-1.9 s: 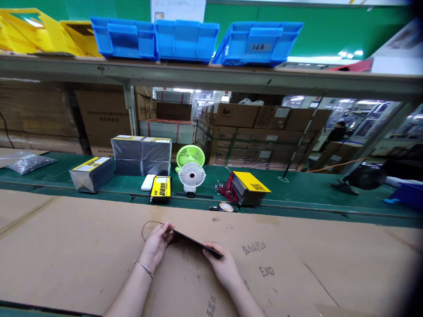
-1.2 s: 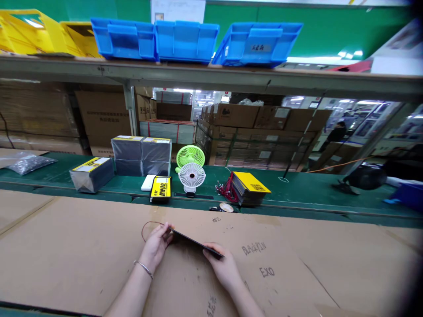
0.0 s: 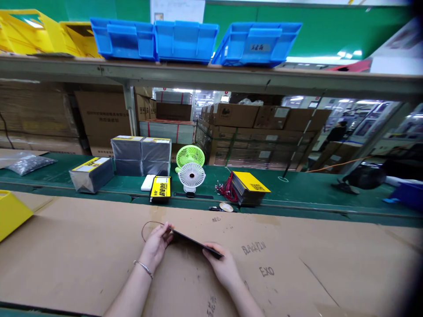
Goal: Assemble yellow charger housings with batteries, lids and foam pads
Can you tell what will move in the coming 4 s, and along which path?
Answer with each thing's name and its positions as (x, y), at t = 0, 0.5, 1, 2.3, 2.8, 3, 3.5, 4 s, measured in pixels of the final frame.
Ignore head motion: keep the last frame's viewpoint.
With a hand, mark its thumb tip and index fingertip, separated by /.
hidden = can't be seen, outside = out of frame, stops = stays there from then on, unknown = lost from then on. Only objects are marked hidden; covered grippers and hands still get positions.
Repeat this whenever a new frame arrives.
black solar panel with wire: (196, 242) (195, 240) (198, 246) (231, 211) (188, 209) (190, 212) (191, 220) (191, 231)
yellow charger housing with circuit board: (9, 214) (9, 214) (9, 214) (149, 264) (193, 280) stops
left hand: (168, 223)/(169, 225) (164, 224)/(164, 224) (125, 250)/(128, 247) (136, 214)/(136, 201) (164, 211)/(166, 201) (163, 211)/(167, 202) (172, 221)/(178, 216) (171, 227)/(180, 216)
right hand: (205, 249)/(202, 247) (206, 248)/(204, 243) (210, 255)/(205, 249) (242, 226)/(240, 216) (206, 213)/(204, 207) (209, 216)/(206, 211) (203, 221)/(195, 198) (202, 224)/(204, 223)

